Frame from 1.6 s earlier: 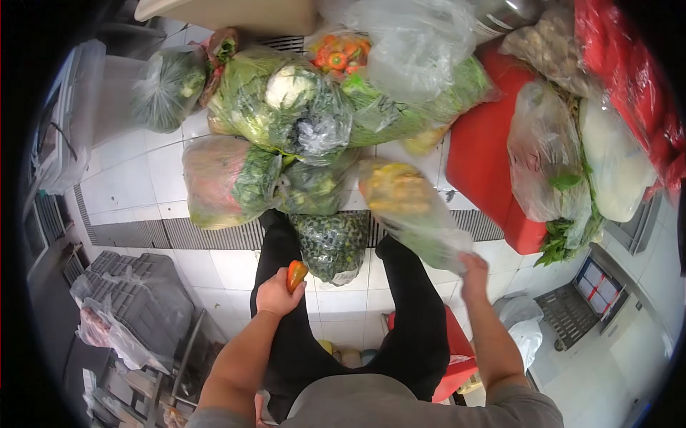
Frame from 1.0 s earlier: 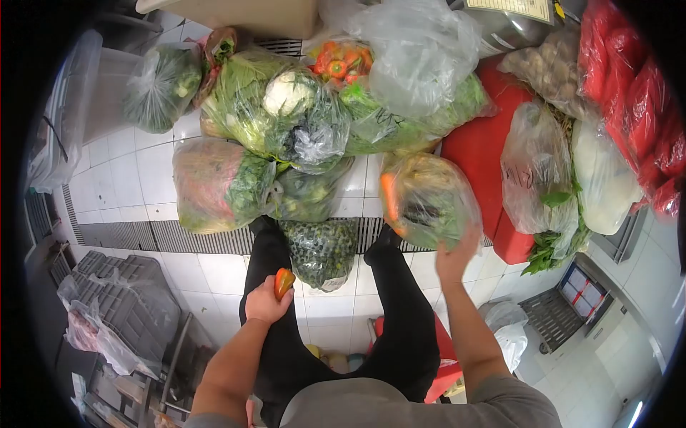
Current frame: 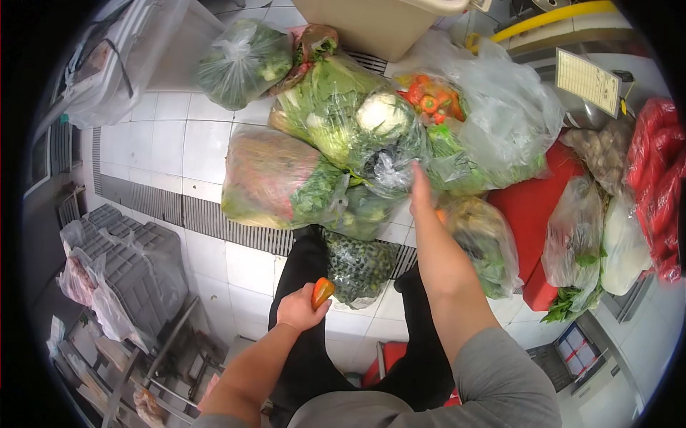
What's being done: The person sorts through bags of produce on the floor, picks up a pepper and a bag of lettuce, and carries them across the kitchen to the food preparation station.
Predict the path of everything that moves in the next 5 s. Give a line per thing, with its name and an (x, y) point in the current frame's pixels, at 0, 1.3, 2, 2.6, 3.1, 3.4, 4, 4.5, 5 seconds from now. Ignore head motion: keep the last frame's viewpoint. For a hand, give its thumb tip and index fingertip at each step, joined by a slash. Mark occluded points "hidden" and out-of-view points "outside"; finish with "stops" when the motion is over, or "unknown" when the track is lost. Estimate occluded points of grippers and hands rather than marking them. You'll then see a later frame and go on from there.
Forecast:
orange-red pepper: (322, 292) (311, 297) (307, 286) (303, 286) (315, 287) (324, 288) (328, 290) (335, 287) (339, 285)
large bag of dark leafy greens and cauliflower: (348, 120) (326, 93) (322, 90) (304, 66) (311, 68) stops
crumpled translucent white plastic bag: (506, 109) (506, 109) (506, 109) (506, 109) (506, 109) (499, 63) (530, 129) stops
large clear bag of light green vegetables: (477, 166) (477, 166) (477, 166) (477, 166) (477, 166) (477, 166) (457, 164) (432, 186) (354, 182)
left hand: (329, 299)/(314, 290) (322, 303)/(309, 292) (315, 295)/(300, 286) (310, 295)/(295, 284) (324, 295)/(309, 283) (332, 297)/(318, 285) (336, 298)/(322, 288) (342, 296)/(330, 283) (347, 294)/(332, 284)
right hand: (408, 162)/(409, 163) (245, 77)/(249, 95) (247, 87)/(253, 87) (225, 79)/(224, 78) (473, 122)/(498, 131) (421, 44)/(429, 32) (514, 141)/(540, 133) (418, 214)/(427, 193) (327, 236)/(330, 200)

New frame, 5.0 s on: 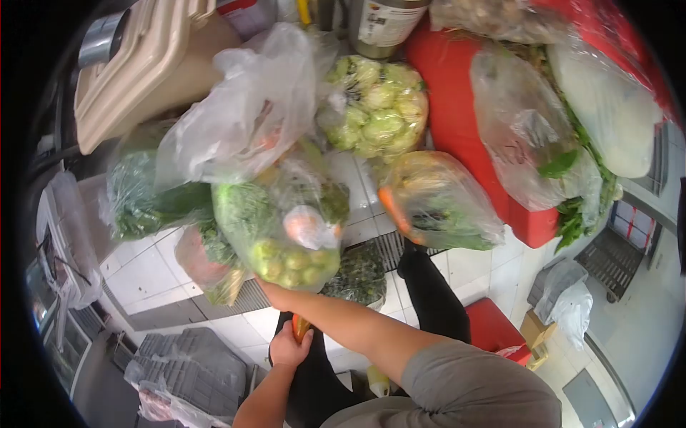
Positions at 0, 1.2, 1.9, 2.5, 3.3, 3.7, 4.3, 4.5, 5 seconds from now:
orange-red pepper: (300, 325) (297, 336) (297, 340) (299, 337) (375, 231) (384, 230) (363, 275) (359, 300) (309, 361)
large clear bag of light green vegetables: (281, 219) (258, 235) (339, 171) (347, 162) (311, 179) (312, 180) (320, 182) (320, 183) (316, 173)
bag of lettuce: hidden hidden hidden hidden (358, 233) (358, 233) (358, 233) (363, 219) (354, 224)
left hand: (310, 330)/(294, 327) (305, 340)/(290, 333) (304, 344)/(292, 339) (308, 341)/(293, 337) (361, 209)/(367, 201) (361, 218)/(369, 213) (339, 276)/(344, 267) (333, 300)/(338, 292) (307, 357)/(299, 354)
right hand: (268, 290)/(252, 261) (268, 242)/(265, 205) (384, 197)/(382, 171) (402, 180)/(404, 176) (386, 210)/(382, 209) (380, 196)/(362, 181) (366, 189)/(355, 174) (373, 174)/(371, 166) (363, 211)/(352, 180)

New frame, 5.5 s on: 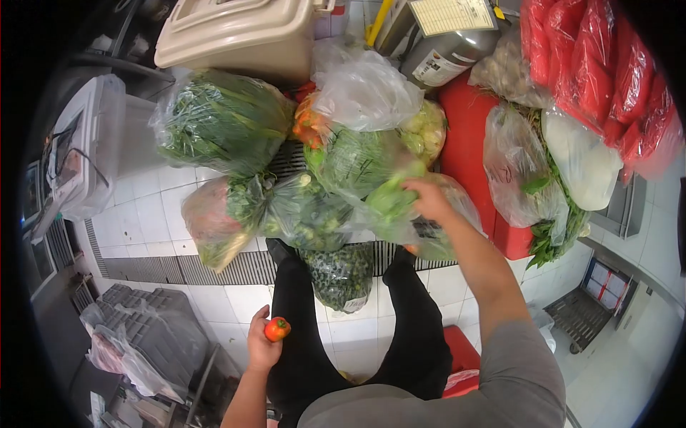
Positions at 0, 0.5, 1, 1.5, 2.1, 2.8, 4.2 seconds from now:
orange-red pepper: (277, 330) (298, 326) (286, 362) outside outside outside (108, 401)
bag of lettuce: (394, 200) (418, 213) (433, 340) hidden outside outside (91, 395)
left hand: (277, 330)/(275, 322) (299, 325)/(294, 316) (306, 379)/(293, 353) outside outside outside (108, 399)/(106, 398)
right hand: (411, 199)/(405, 186) (457, 204)/(461, 190) (473, 325)/(481, 315) outside outside (156, 345)/(141, 311) (118, 277)/(120, 267)

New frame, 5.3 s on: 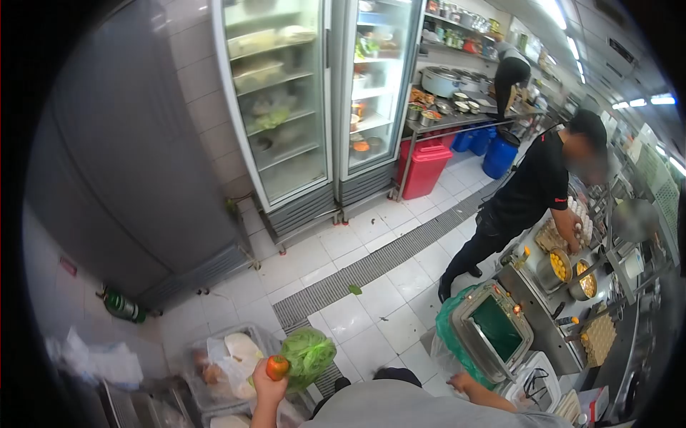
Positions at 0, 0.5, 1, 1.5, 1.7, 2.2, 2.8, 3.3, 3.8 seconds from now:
orange-red pepper: (277, 368) (285, 248) (316, 138) (385, 119) (383, 116) (393, 113) (424, 110) (430, 106) (444, 103)
bag of lettuce: (307, 356) (320, 238) (349, 145) (412, 135) (412, 128) (448, 134) (463, 122) (458, 113) (452, 111)
left hand: (284, 370)/(279, 362) (307, 247)/(298, 239) (333, 141)/(328, 137) (397, 121)/(394, 122) (395, 119)/(391, 118) (400, 116)/(396, 116) (429, 112)/(426, 113) (434, 108)/(431, 108) (447, 104)/(443, 104)
right hand: (445, 382)/(449, 377) (400, 300)/(406, 296) (370, 159)/(367, 151) (423, 150)/(418, 151) (425, 140)/(420, 143) (455, 141)/(452, 142) (470, 124)/(467, 129) (461, 112)/(458, 117) (450, 107)/(451, 118)

